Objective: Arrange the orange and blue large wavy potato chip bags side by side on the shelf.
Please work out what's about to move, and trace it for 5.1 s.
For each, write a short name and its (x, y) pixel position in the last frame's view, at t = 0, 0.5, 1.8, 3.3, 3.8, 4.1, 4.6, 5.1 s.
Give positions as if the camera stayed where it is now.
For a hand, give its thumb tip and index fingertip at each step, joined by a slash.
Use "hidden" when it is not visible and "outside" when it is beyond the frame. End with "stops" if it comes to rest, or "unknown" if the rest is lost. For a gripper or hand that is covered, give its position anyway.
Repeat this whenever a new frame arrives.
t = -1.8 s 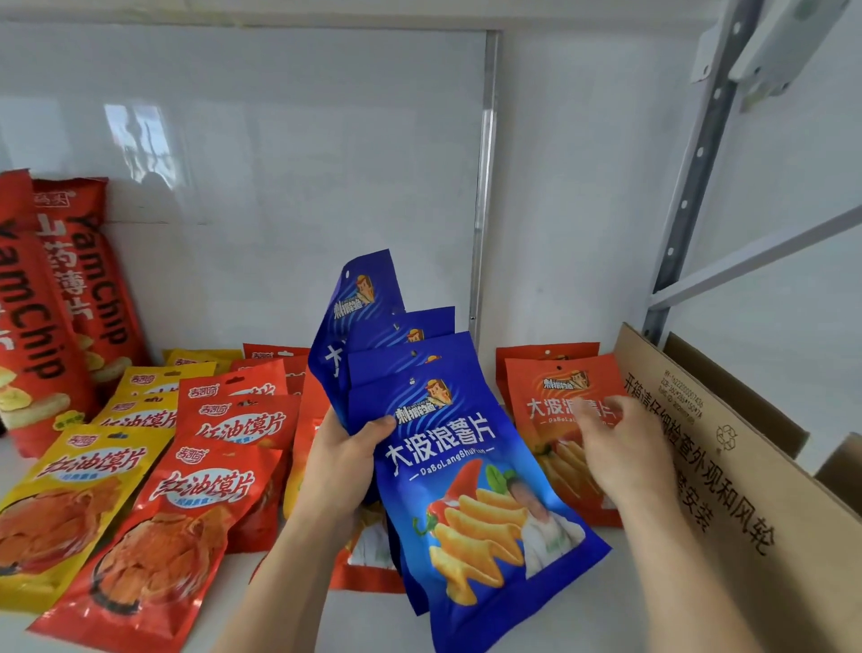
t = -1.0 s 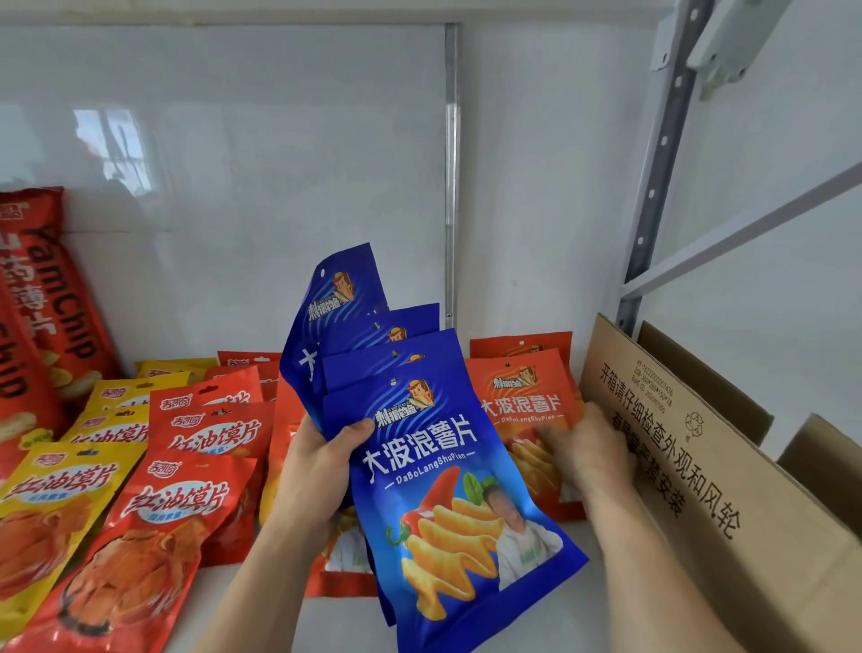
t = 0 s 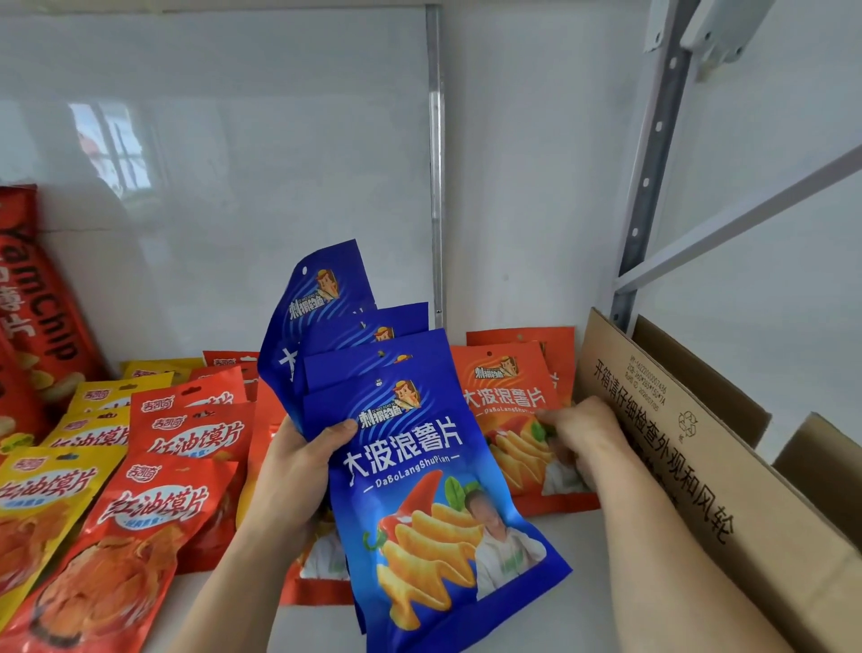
stack of blue wavy chip bags: (415, 464) (429, 472) (515, 518) (507, 461) stops
pair of orange wavy chip bags: (515, 420) (542, 367) (638, 257) (595, 344) (434, 485) (343, 555) (306, 554) (305, 525)
left hand: (355, 419)/(349, 403) (372, 414)/(370, 391) (502, 424)/(447, 364) (438, 402)/(431, 385) (245, 444)/(255, 428) (136, 524)/(157, 501) (145, 520)/(176, 501) (248, 526)/(221, 469)
right hand: (537, 415)/(544, 417) (587, 349)/(585, 350) (658, 282)/(678, 277) (645, 336)/(648, 342) (475, 465)/(470, 481) (377, 537)/(376, 549) (354, 523)/(368, 530) (336, 507)/(381, 486)

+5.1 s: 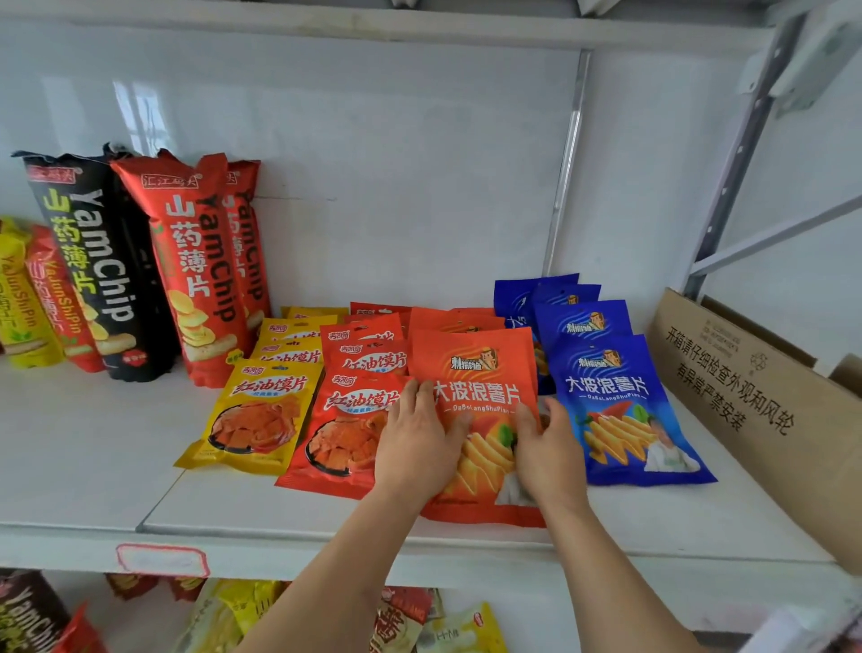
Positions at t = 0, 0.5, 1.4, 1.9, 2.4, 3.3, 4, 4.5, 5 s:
stack of blue wavy chip bags: (609, 390) (609, 390) (606, 396) (589, 408) (595, 408) (605, 398) (616, 381) (618, 380) (626, 378)
pair of orange wavy chip bags: (477, 420) (477, 410) (445, 417) stops
left hand: (466, 405)/(425, 375) (459, 394)/(432, 371) (580, 348)/(550, 319) (583, 326)/(534, 336) (576, 318)/(573, 347) (575, 337)/(564, 346) (593, 337)/(578, 348) (596, 343)/(577, 354) (604, 338)/(571, 336)
right hand: (521, 398)/(538, 394) (499, 419)/(523, 399) (649, 346)/(659, 344) (612, 355)/(631, 362) (620, 354)/(627, 358) (637, 370)/(676, 355) (627, 396)/(668, 372) (630, 400)/(670, 374) (646, 389)/(675, 370)

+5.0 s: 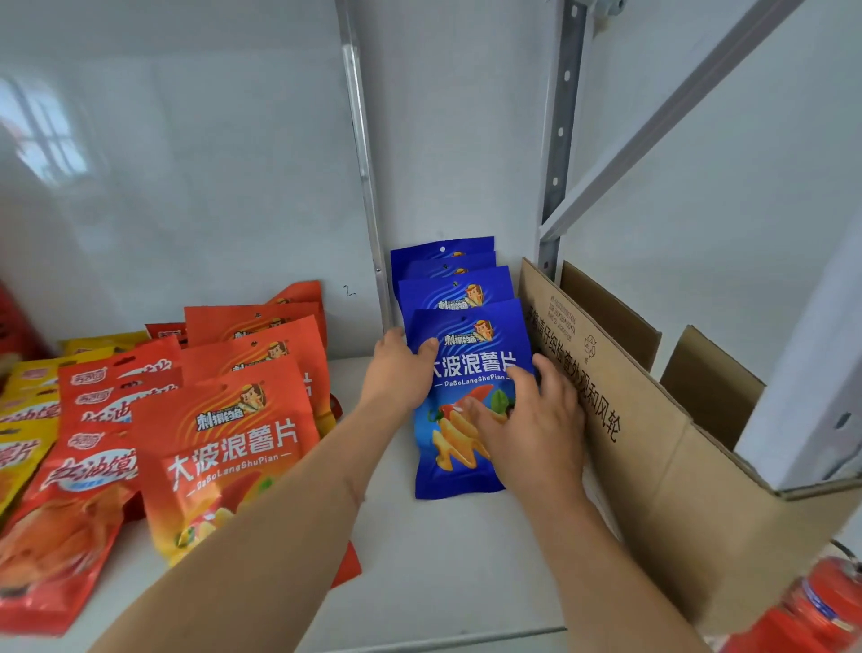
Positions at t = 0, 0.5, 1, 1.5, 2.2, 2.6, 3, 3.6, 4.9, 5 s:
pair of orange wavy chip bags: (236, 464) (236, 464) (282, 477) (295, 468) (312, 460) (313, 461) (312, 460) (321, 457) (308, 445) (311, 443)
stack of orange wavy chip bags: (253, 319) (253, 319) (241, 318) (256, 313) (292, 299) (300, 299) (314, 293) (315, 287) (318, 280) (321, 279)
left hand: (435, 333)/(408, 332) (243, 409)/(197, 376) (235, 429)/(178, 404) (248, 387)/(227, 391) (256, 356)/(247, 367) (244, 346)/(253, 360) (250, 336)/(272, 357) (248, 331)/(288, 356) (268, 370)/(258, 380) (277, 375)/(264, 384)
right hand: (466, 396)/(512, 363) (336, 430)/(365, 387) (260, 442)/(311, 416) (285, 425)/(312, 404) (310, 411)/(336, 389) (307, 394)/(336, 392) (310, 395)/(340, 391) (329, 394)/(355, 394) (265, 475)/(355, 410) (283, 463)/(363, 407)

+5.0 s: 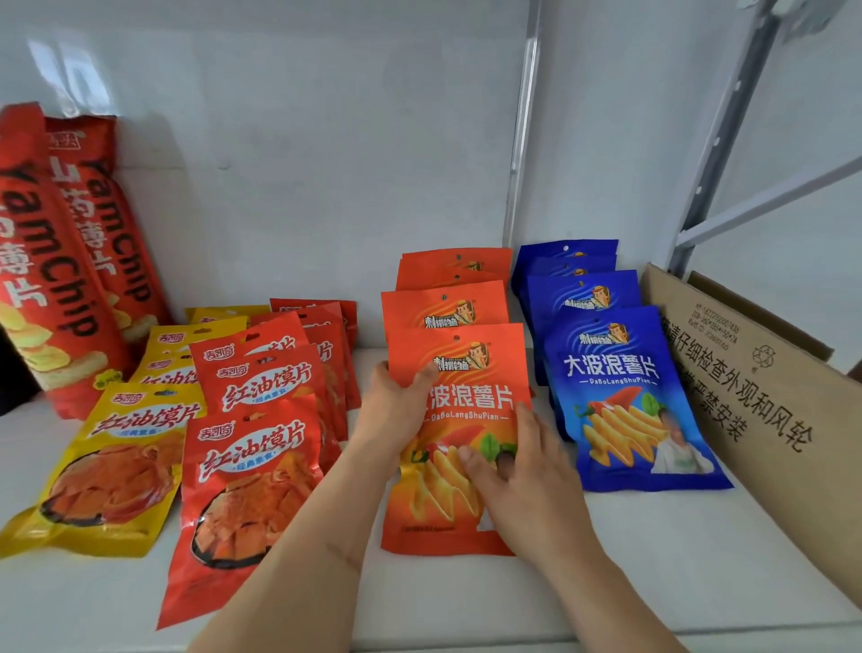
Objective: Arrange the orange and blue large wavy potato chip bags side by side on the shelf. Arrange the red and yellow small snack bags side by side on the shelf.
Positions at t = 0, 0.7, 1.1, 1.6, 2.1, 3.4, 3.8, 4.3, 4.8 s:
pair of orange wavy chip bags: (455, 428) (467, 417) (467, 419) (486, 425) stops
stack of small red snack bags: (253, 451) (253, 451) (254, 438) (283, 432) (292, 424) (310, 416) (317, 414) (318, 404) (324, 407)
left hand: (432, 359)/(410, 366) (449, 369)/(412, 370) (331, 386)/(276, 349) (258, 453)/(208, 414) (252, 387)/(238, 377) (299, 331)/(287, 343) (307, 336)/(302, 341) (301, 344)/(295, 343) (302, 347)/(290, 341)
right hand: (462, 444)/(519, 398) (469, 442)/(524, 404) (480, 441)/(524, 411) (281, 477)/(310, 425) (289, 435)/(332, 409) (312, 411)/(365, 391) (317, 406)/(372, 383) (318, 395)/(368, 374) (288, 429)/(366, 395)

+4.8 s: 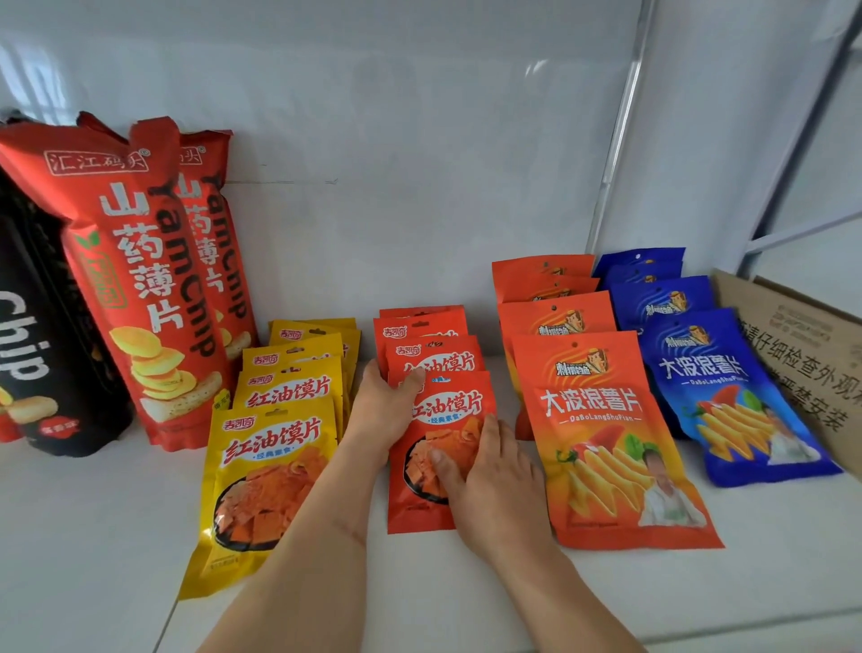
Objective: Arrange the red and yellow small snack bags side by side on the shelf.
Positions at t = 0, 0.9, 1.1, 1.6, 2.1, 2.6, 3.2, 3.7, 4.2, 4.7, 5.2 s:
stack of small yellow snack bags: (273, 448) (273, 448) (273, 448) (292, 442) (294, 435) (303, 430) (316, 434) (318, 436) (312, 436) (317, 424) (324, 419)
left hand: (420, 359)/(394, 354) (434, 372)/(393, 360) (429, 358)/(389, 345) (258, 443)/(218, 425) (277, 415)/(253, 402) (286, 396)/(267, 389) (290, 364)/(281, 364) (288, 365)/(274, 366) (272, 329)/(285, 354) (291, 324)/(285, 346) (304, 342)/(289, 349)
right hand: (437, 441)/(492, 404) (435, 444)/(481, 403) (443, 444)/(475, 409) (322, 488)/(354, 424) (291, 455)/(345, 408) (296, 445)/(355, 402) (319, 325)/(368, 332) (316, 299)/(362, 334) (257, 463)/(341, 402) (235, 484)/(340, 414) (259, 462)/(342, 408)

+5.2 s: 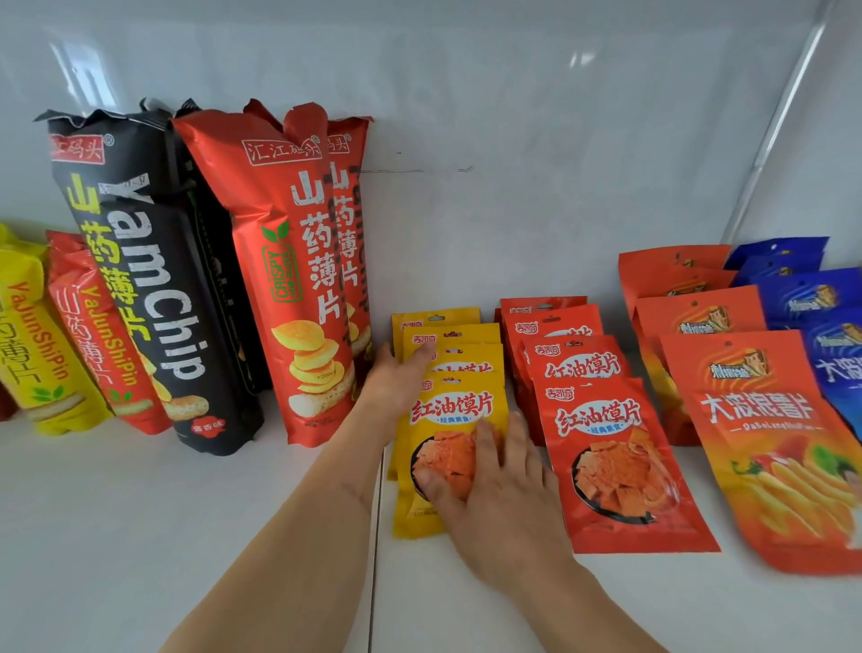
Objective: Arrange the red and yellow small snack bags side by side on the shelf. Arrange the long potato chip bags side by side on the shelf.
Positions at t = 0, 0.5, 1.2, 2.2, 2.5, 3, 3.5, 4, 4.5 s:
stack of small yellow snack bags: (451, 417) (451, 418) (445, 409) (477, 411) stops
tall red YamChip bag: (290, 273) (290, 273) (294, 269) (311, 277) (313, 280) (323, 277) (333, 272) (332, 264) (318, 267)
tall black YamChip bag: (148, 283) (148, 283) (148, 283) (173, 280) (171, 281) (175, 279) (184, 278) stops
left hand: (430, 338)/(403, 345) (437, 362)/(413, 352) (329, 400)/(319, 404) (224, 390)/(167, 360) (235, 400)/(172, 363) (249, 404)/(169, 364) (255, 403)/(179, 365) (261, 406)/(190, 366) (235, 433)/(177, 397)
right hand: (426, 464)/(486, 408) (435, 460)/(482, 413) (440, 438)/(478, 386) (274, 410)/(341, 340) (279, 418)/(348, 356) (281, 422)/(369, 349) (293, 417)/(377, 350) (296, 416)/(380, 350) (289, 398)/(385, 341)

